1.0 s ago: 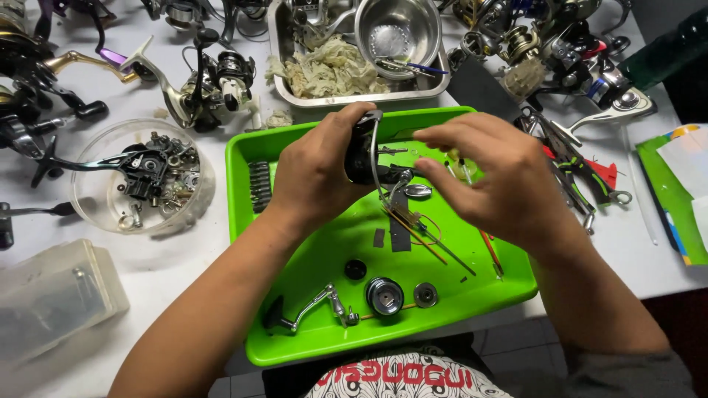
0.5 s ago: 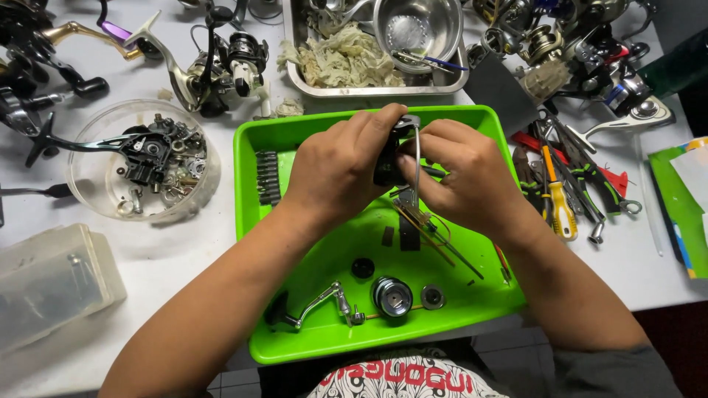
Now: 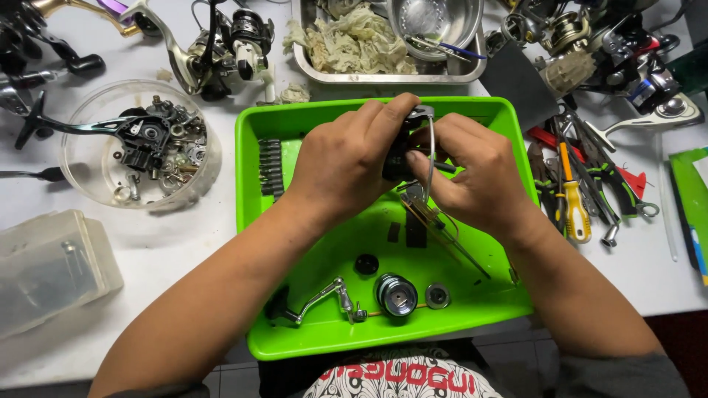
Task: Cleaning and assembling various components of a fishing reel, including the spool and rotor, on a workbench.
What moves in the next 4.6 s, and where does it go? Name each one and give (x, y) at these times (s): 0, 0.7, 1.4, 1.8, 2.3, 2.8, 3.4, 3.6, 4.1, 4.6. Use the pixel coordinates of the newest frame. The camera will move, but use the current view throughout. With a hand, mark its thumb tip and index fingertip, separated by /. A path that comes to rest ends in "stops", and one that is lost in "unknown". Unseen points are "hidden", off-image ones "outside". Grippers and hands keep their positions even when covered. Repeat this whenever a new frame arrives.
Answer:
black spinning reel body with silver bail: (406, 149) (404, 105) (386, 118) (389, 116) (388, 114) (389, 118) (389, 119) (388, 119) (333, 101) (336, 169)
left hand: (408, 152)/(408, 100) (407, 115)/(408, 47) (384, 122)/(389, 61) (383, 129)/(390, 57) (378, 127)/(386, 57) (379, 129)/(388, 60) (379, 138)/(391, 63) (377, 140)/(388, 58) (377, 139)/(331, 54) (356, 198)/(332, 127)
right hand: (412, 151)/(417, 150) (412, 103)/(423, 110) (393, 110)/(392, 111) (393, 116)/(394, 111) (392, 112)/(392, 110) (394, 110)/(395, 111) (394, 111)/(397, 116) (397, 103)/(397, 108) (464, 65)/(466, 34) (476, 130)/(477, 106)

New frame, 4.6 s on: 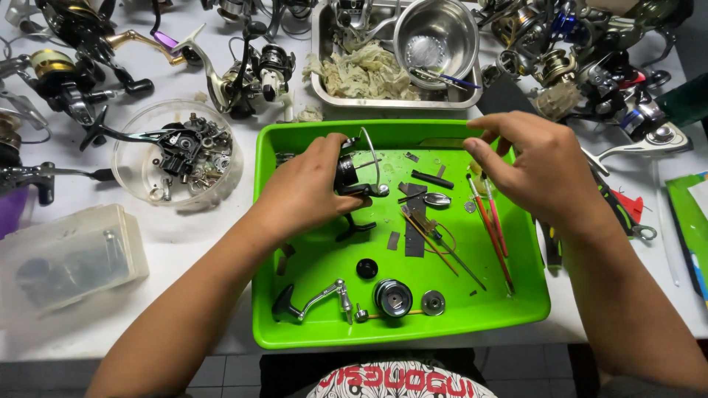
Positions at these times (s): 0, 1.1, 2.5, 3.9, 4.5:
crumpled yellowish wiping rag: (367, 69) (381, 68) (367, 48) (382, 64) (382, 64)
left hand: (362, 206)/(343, 143) (333, 163)/(321, 101) (320, 4)/(356, 21) (353, 93)/(367, 62) (278, 78)/(268, 5)
right hand: (467, 147)/(469, 127) (396, 85)/(404, 85) (366, 53)/(362, 49) (407, 40)/(386, 14) (512, 52)/(517, 51)

